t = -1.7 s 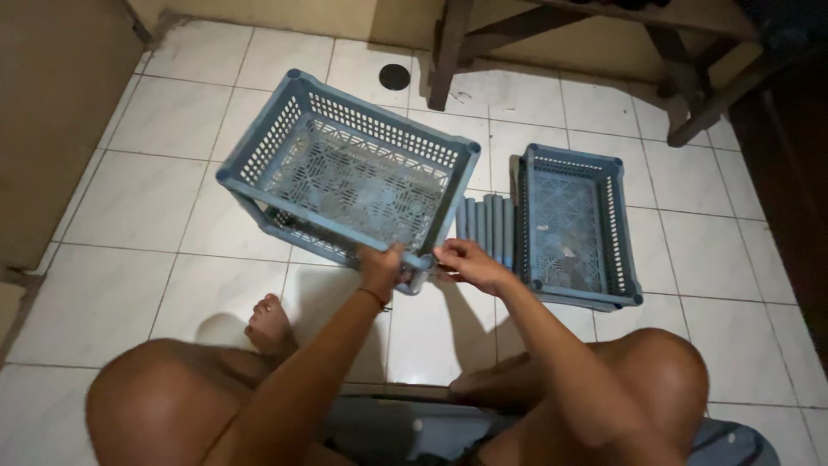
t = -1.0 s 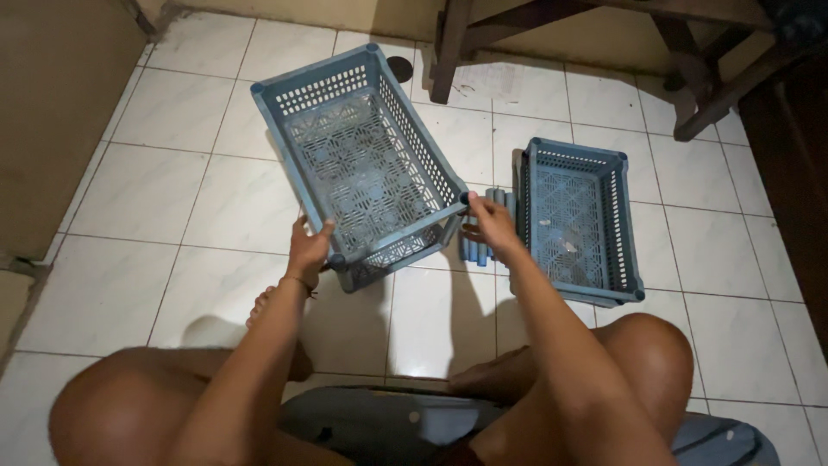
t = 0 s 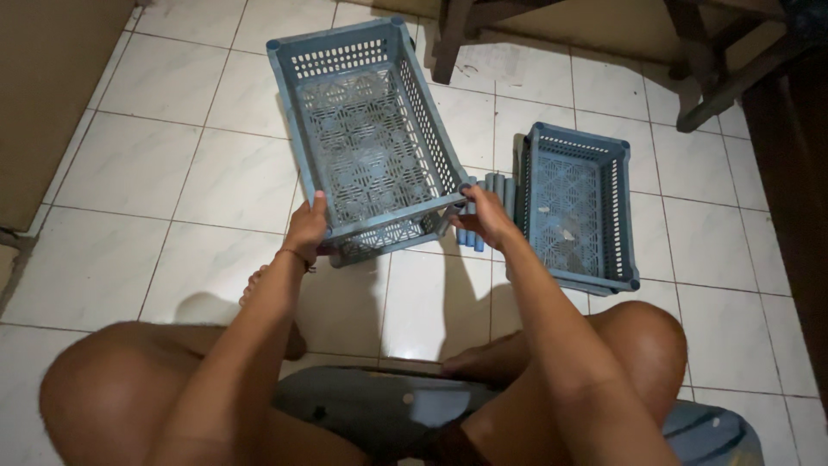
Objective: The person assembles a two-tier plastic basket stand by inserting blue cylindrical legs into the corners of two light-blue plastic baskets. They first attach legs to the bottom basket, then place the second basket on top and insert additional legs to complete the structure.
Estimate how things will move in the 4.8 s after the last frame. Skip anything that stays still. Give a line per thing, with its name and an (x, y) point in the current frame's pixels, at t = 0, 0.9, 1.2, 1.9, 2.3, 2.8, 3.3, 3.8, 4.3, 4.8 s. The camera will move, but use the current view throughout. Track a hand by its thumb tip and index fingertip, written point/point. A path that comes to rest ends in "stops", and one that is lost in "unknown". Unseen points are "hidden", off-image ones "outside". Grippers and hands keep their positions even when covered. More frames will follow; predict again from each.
light-blue two-tier basket stand: (366, 140) (372, 133) (371, 131) (379, 152) (379, 150) (383, 146) (382, 145) (365, 146) (372, 155) (370, 151)
left hand: (317, 197)/(327, 205) (306, 197)/(317, 200) (312, 204)/(325, 219) (320, 186)/(315, 217) (327, 187)/(317, 216) (327, 184)/(315, 212) (373, 224)/(342, 230) (306, 206)/(285, 204) (276, 188)/(264, 184) (271, 184)/(262, 185)
right hand: (466, 187)/(456, 200) (460, 186)/(454, 196) (454, 191)/(450, 201) (436, 186)/(461, 213) (441, 188)/(463, 213) (456, 189)/(458, 194) (424, 205)/(426, 206) (490, 190)/(482, 200) (465, 162)/(474, 189) (464, 165)/(477, 179)

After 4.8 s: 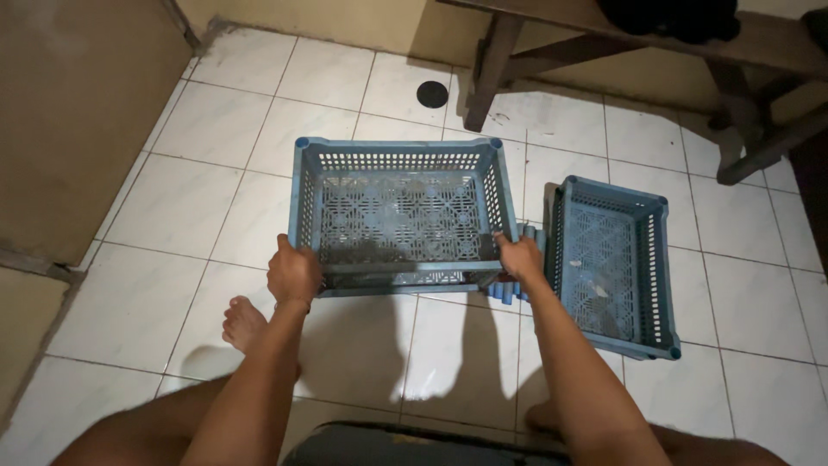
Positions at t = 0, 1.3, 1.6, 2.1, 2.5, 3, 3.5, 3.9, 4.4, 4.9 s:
light-blue two-tier basket stand: (401, 214) (395, 214) (399, 219) (398, 217) (399, 215) (411, 217) (413, 210) (416, 207) (419, 205) (424, 219)
left hand: (302, 247)/(293, 246) (369, 279)/(333, 253) (353, 273)/(334, 244) (354, 277)/(333, 250) (355, 278)/(333, 249) (362, 278)/(341, 245) (364, 273)/(344, 244) (365, 273)/(343, 245) (370, 268)/(348, 239) (361, 259)/(304, 255)
right hand: (495, 228)/(507, 240) (525, 247)/(515, 257) (473, 249)/(476, 273) (467, 254)/(485, 277) (470, 256)/(484, 280) (505, 249)/(483, 275) (516, 289)/(526, 290) (520, 284)/(537, 281) (516, 255)/(533, 253) (484, 227)/(481, 236)

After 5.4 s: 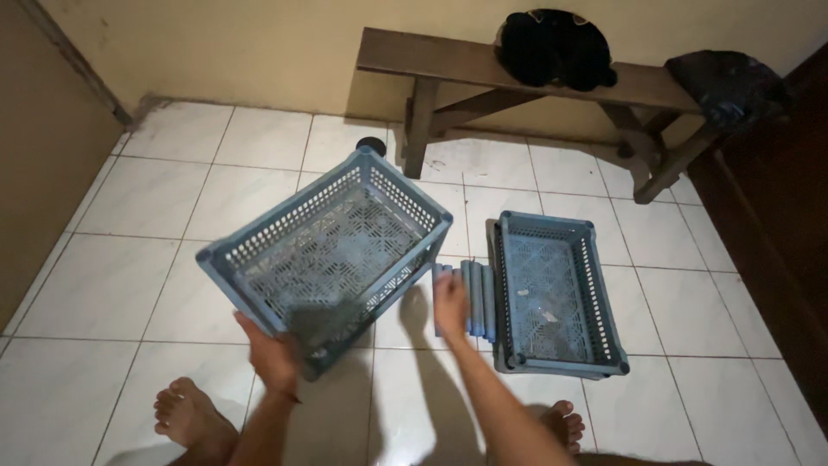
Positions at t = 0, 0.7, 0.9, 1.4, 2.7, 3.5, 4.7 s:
light-blue two-tier basket stand: (330, 259) (322, 264) (323, 261) (318, 256) (322, 265) stops
blue cylindrical leg: hidden hidden hidden (460, 300) (506, 247) (443, 293) (442, 283)
left hand: (282, 335)/(235, 313) (242, 304)/(201, 275) (270, 291)/(244, 259) (415, 317)/(411, 278) (418, 320)/(416, 297) (418, 318)/(414, 301) (414, 314)/(410, 296)
right hand: (445, 275)/(439, 281) (437, 240)/(449, 253) (438, 246)/(438, 265) (473, 300)/(480, 307) (466, 268)/(477, 252) (433, 317)/(442, 293) (423, 260)/(432, 241)

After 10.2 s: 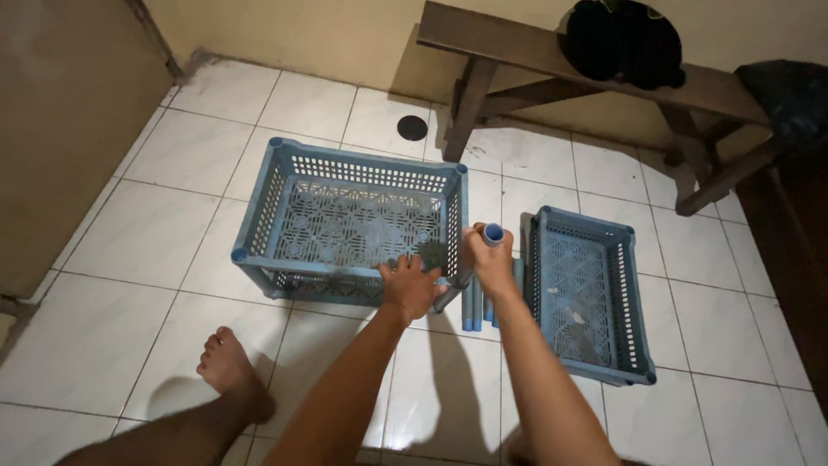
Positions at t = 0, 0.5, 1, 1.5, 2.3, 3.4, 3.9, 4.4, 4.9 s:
blue cylindrical leg: (479, 255) (480, 258) (478, 250) (482, 251) (488, 258) (357, 295) (288, 274) stops
left hand: (444, 289)/(438, 277) (438, 291)/(433, 279) (436, 288)/(430, 278) (440, 288)/(434, 273) (438, 290)/(432, 277) (357, 293)/(319, 274) (316, 295)/(288, 265) (307, 295)/(284, 265) (310, 288)/(285, 255)
right hand: (469, 231)/(471, 247) (462, 238)/(465, 229) (473, 222)/(471, 247) (465, 232)/(468, 225) (462, 242)/(466, 236) (460, 273)/(457, 276) (464, 303)/(466, 294) (466, 300)/(466, 303) (455, 292)/(471, 288)

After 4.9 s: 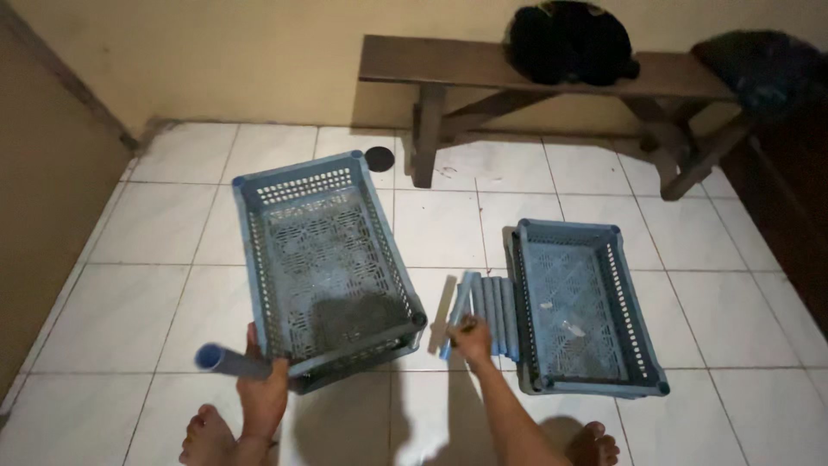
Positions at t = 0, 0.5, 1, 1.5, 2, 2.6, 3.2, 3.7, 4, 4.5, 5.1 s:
blue cylindrical leg: (457, 315) (447, 272) (423, 292) (419, 295) (418, 300) (422, 294) (425, 294) (421, 311) (423, 301) stops
left hand: (280, 358)/(248, 327) (282, 353)/(272, 340) (283, 351)/(276, 349) (286, 350)/(284, 350) (287, 345)/(282, 346) (288, 347)/(284, 347) (286, 348)/(286, 353) (286, 348)/(280, 345) (287, 347)/(281, 343) (286, 347)/(282, 343) (283, 352)/(277, 338)
right hand: (444, 325)/(460, 317) (429, 298)/(434, 275) (414, 326)/(418, 295) (398, 273)/(420, 291) (392, 278)/(405, 274) (407, 253)/(413, 280) (409, 267)/(418, 288) (403, 293)/(406, 285) (405, 276)/(417, 295) (405, 290)/(405, 269) (407, 264)/(414, 290)

